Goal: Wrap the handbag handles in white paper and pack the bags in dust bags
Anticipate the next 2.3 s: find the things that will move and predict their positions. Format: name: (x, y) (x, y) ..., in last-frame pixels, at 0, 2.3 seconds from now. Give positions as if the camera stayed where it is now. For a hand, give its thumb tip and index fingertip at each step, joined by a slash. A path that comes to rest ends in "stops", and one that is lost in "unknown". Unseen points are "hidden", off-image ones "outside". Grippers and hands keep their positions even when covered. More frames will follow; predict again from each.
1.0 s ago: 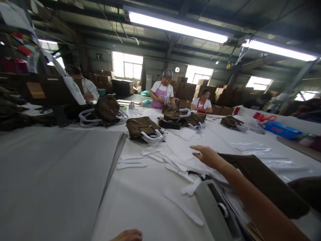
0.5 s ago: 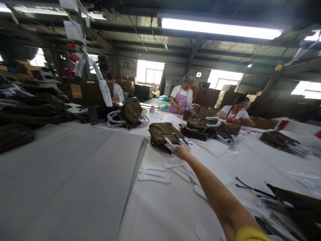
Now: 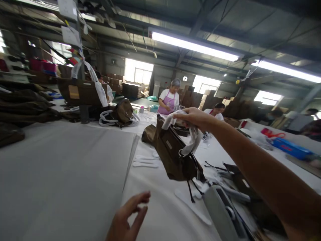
olive-brown handbag with white-wrapped handles: (177, 153) outside
left hand: (143, 203)/(146, 188) outside
right hand: (172, 116)/(175, 121) (207, 235)/(207, 234)

